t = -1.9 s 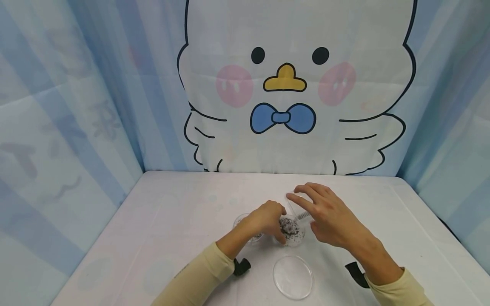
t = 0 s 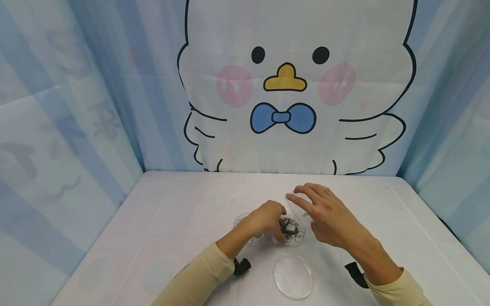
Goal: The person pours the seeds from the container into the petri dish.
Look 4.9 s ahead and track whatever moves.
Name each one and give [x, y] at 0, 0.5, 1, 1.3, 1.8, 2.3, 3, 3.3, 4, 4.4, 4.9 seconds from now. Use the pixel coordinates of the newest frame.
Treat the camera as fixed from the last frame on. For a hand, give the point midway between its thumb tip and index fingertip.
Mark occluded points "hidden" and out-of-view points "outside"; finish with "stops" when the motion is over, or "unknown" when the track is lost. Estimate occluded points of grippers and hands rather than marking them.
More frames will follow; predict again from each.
clear plastic seed container: [299, 207] [299, 207] [298, 208] [299, 207] [304, 202] [300, 186] [293, 191] stops
clear round petri dish lid: [293, 277] [293, 277] [293, 277] [293, 277] [293, 277] [293, 277] [293, 277] [293, 277] [293, 275] [295, 275] [322, 257]
right hand: [302, 208] [301, 208] [301, 208] [302, 207] [306, 203] [306, 184] [301, 188] [304, 190] [294, 274] [296, 275] [320, 253]

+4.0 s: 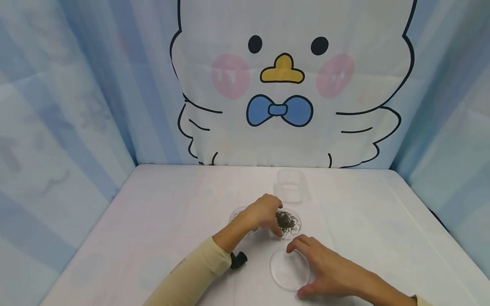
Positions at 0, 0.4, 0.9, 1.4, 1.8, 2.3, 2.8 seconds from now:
clear round petri dish lid: [289, 269] [291, 268] [318, 250] [330, 229] [327, 219] [316, 210] [302, 212]
right hand: [291, 268] [293, 268] [317, 247] [328, 218] [323, 210] [313, 208] [303, 212]

